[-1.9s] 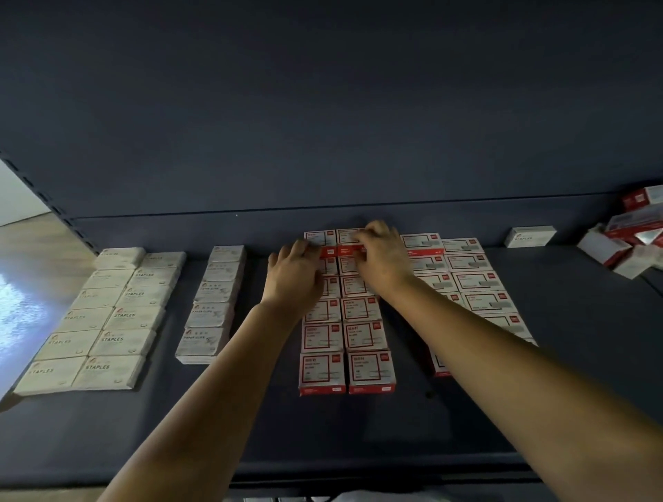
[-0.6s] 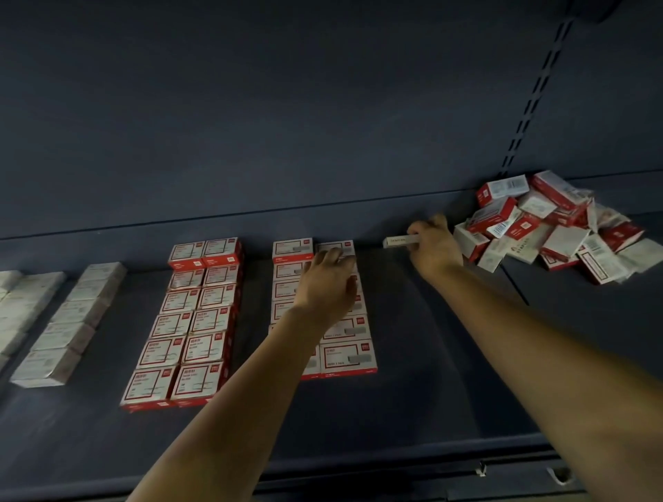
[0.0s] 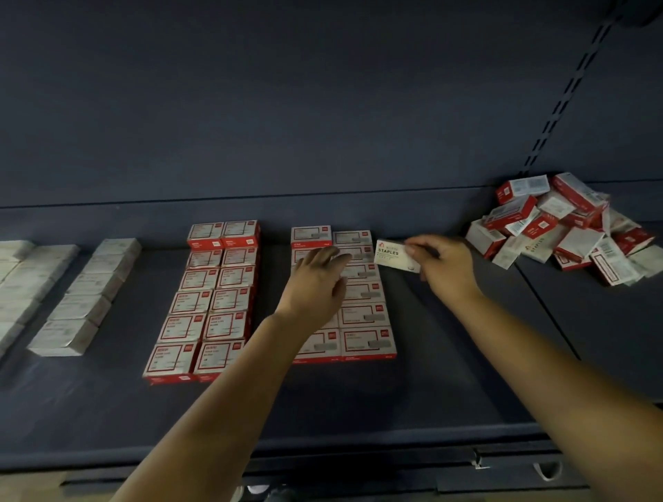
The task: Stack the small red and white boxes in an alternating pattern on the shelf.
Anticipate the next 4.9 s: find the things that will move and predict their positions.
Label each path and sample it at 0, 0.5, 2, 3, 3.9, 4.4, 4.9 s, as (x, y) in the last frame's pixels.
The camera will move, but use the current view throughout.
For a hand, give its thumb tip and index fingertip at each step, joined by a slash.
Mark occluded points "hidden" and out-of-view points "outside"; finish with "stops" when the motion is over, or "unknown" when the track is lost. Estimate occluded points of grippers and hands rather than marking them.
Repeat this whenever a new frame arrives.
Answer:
flat white staples box: (398, 256) (237, 273) (39, 278) (47, 248) stops
long red and white staples box: (510, 212) (510, 212) (510, 212) (510, 212) (510, 212) (511, 212) (493, 247)
left hand: (344, 274)/(350, 246) (213, 290)/(209, 246) (16, 283)/(33, 262) (61, 299)/(72, 268) (373, 289)/(377, 258) (410, 278)/(412, 259) (425, 287)/(425, 272)
right hand: (408, 246)/(402, 242) (249, 258)/(243, 255) (71, 278)/(56, 271) (140, 296)/(131, 277) (448, 291)/(453, 262) (513, 202)/(532, 209) (519, 249)/(511, 249)

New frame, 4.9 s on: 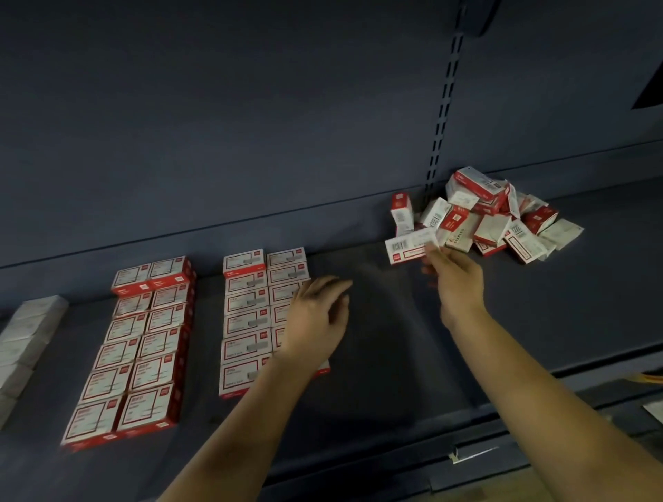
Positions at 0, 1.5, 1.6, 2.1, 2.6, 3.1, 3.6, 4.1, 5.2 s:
long red and white staples box: (411, 245) (309, 314) (304, 318) (310, 309) (302, 308) (280, 306) (295, 305) (283, 254) (283, 254)
small red and white box: (402, 211) (402, 211) (402, 211) (402, 211) (402, 211) (402, 211) (402, 211) (402, 211) (366, 245)
left hand: (349, 296)/(350, 281) (289, 320)/(298, 286) (300, 329)/(303, 285) (296, 310)/(306, 291) (292, 309)/(299, 293) (291, 310)/(295, 295) (248, 302)/(244, 281) (263, 291)/(251, 266) (263, 291)/(248, 266)
right hand: (430, 244)/(424, 246) (336, 298)/(329, 296) (332, 300)/(323, 298) (335, 304)/(321, 309) (317, 313)/(329, 285) (295, 333)/(294, 282) (312, 320)/(302, 292) (294, 258)/(289, 245) (372, 260)/(375, 225)

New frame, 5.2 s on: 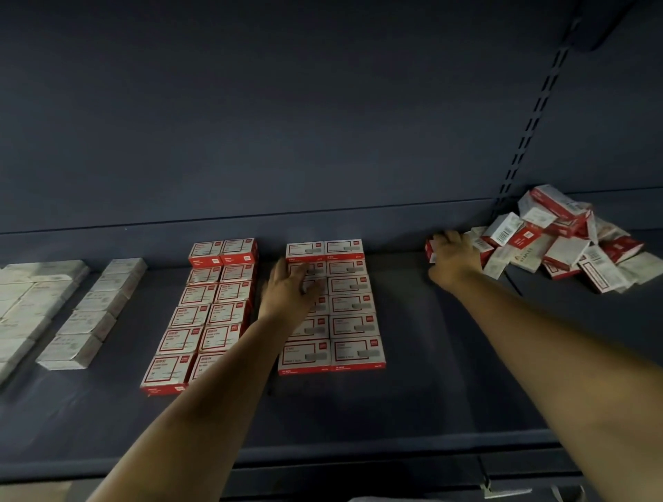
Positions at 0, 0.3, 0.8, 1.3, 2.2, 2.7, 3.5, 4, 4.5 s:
small red and white box: (435, 248) (424, 267) (402, 291) (290, 333) (185, 307) (204, 269) stops
small white paper clip box: (498, 262) (498, 262) (498, 262) (498, 262) (498, 262) (498, 262) (498, 262) (502, 258) (490, 279)
left hand: (322, 281)/(309, 256) (319, 281)/(309, 262) (370, 303)/(371, 286) (290, 308)/(294, 290) (189, 316)/(191, 285) (203, 280)/(202, 272) (320, 299)/(323, 268) (413, 308)/(409, 283) (435, 311)/(431, 286)
right hand: (430, 267)/(437, 233) (421, 270)/(426, 248) (398, 314)/(411, 278) (327, 359)/(317, 327) (205, 319)/(212, 276) (219, 321)/(225, 276) (381, 316)/(395, 279) (479, 255)/(506, 259) (501, 277)/(502, 280)

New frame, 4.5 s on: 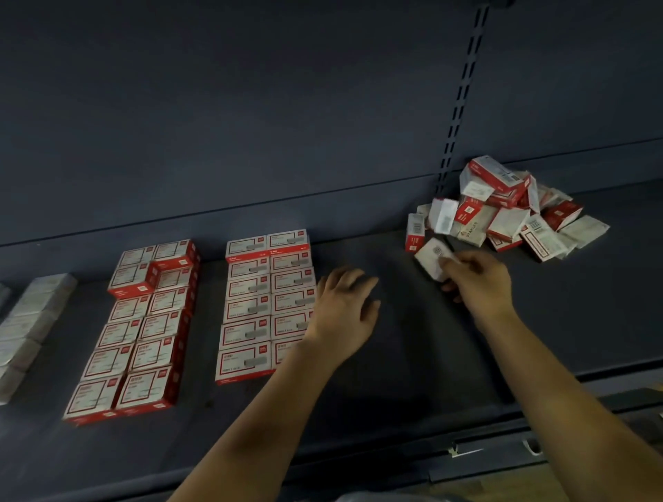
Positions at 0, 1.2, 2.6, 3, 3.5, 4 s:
small white paper clip box: (435, 259) (371, 284) (33, 356) outside outside outside
left hand: (377, 299)/(374, 273) (365, 314)/(358, 263) (20, 391)/(45, 361) outside outside outside
right hand: (443, 257)/(445, 259) (389, 312)/(385, 264) (65, 368)/(65, 329) outside outside outside

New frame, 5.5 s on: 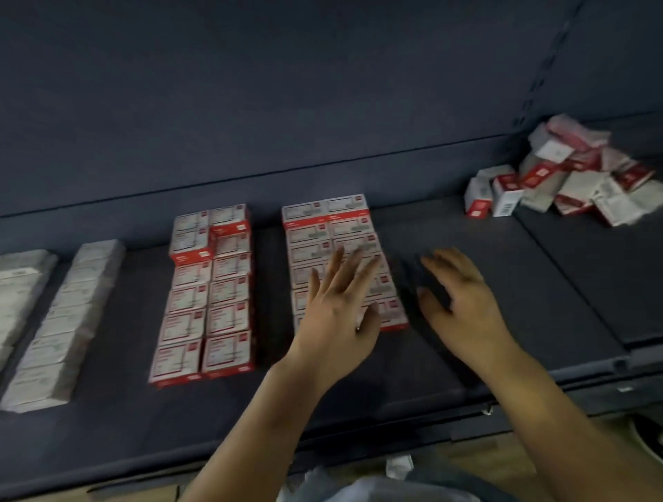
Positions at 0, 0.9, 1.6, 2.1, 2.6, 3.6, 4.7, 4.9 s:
small red and white box: (506, 194) (517, 194) (505, 248) (495, 255) (401, 263) (223, 237) stops
left hand: (376, 303)/(381, 251) (451, 254)/(450, 238) (482, 266)/(482, 237) (482, 284)/(443, 235) (396, 280)/(376, 243) (181, 269)/(183, 243) (313, 271)/(303, 217) (370, 265)/(361, 216)
right hand: (419, 293)/(419, 264) (512, 189)/(510, 200) (531, 242)/(483, 245) (519, 266)/(480, 219) (410, 288)/(396, 235) (231, 244)/(235, 224) (353, 272)/(348, 240) (420, 257)/(415, 228)

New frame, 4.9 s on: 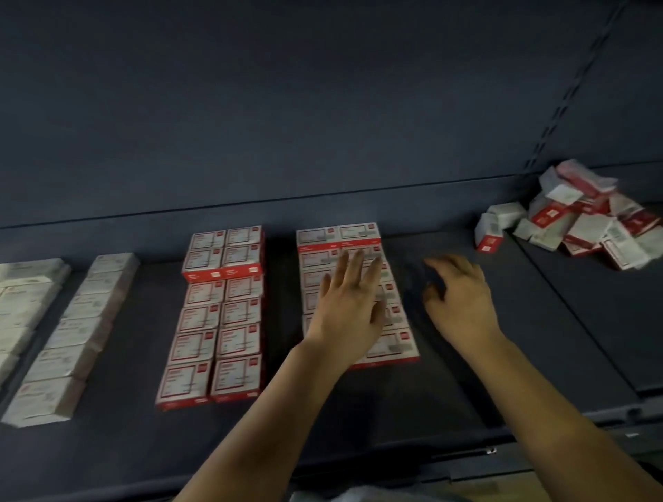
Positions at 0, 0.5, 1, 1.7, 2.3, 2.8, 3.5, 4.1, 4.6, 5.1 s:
small red and white box: (489, 233) (490, 227) (483, 251) (489, 276) (462, 283) (362, 318) (207, 286) (194, 286) (200, 287) (200, 287)
left hand: (383, 295)/(377, 246) (421, 285)/(411, 244) (461, 266)/(443, 229) (465, 284)/(475, 252) (454, 292)/(446, 269) (354, 284)/(368, 275) (179, 313)/(181, 301) (182, 314)/(190, 279) (192, 308)/(185, 261) (353, 296)/(349, 251)
right hand: (431, 289)/(427, 260) (473, 236)/(504, 220) (495, 253)/(503, 237) (526, 279)/(482, 250) (489, 312)/(470, 263) (382, 352)/(367, 263) (188, 297)/(218, 266) (189, 292)/(211, 267) (248, 293)/(245, 269) (395, 287)/(384, 265)

